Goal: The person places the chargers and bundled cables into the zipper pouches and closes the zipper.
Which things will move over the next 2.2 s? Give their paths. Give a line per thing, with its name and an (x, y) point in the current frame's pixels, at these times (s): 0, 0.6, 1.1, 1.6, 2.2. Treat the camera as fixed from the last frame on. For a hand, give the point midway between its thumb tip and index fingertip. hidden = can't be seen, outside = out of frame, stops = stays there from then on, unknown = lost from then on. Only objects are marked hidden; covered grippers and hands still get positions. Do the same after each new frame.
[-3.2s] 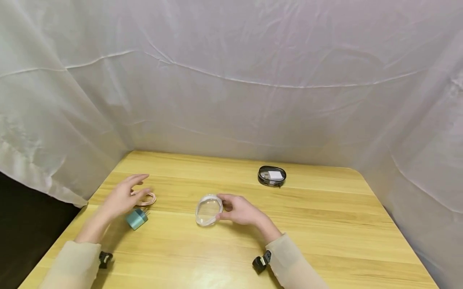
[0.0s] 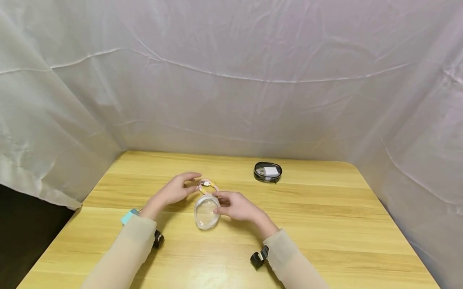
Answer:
left hand: (201, 182) (206, 209) (208, 216) (200, 219) (200, 221)
right hand: (214, 201) (215, 202) (214, 204) (215, 200) (214, 183)

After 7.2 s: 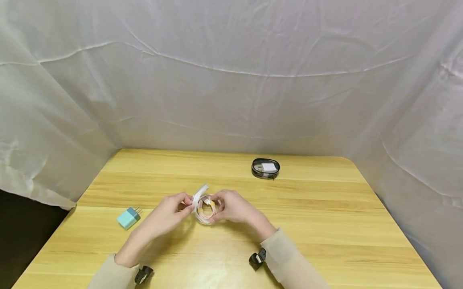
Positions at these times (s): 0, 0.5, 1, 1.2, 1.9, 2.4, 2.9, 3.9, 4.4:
left hand: (195, 208) (196, 209) (197, 209) (197, 209) (198, 210) (198, 210) (198, 206) (193, 201) (182, 200)
right hand: (211, 211) (212, 208) (211, 209) (210, 209) (213, 206) (214, 209) (215, 213) (219, 200) (217, 199)

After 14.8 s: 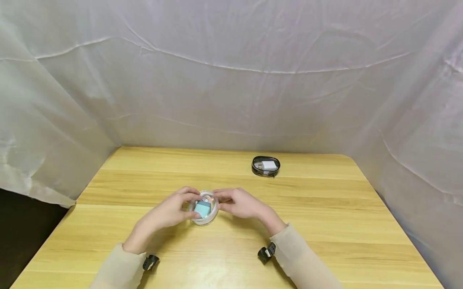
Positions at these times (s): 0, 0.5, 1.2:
right hand: (215, 200) (209, 184) (218, 196)

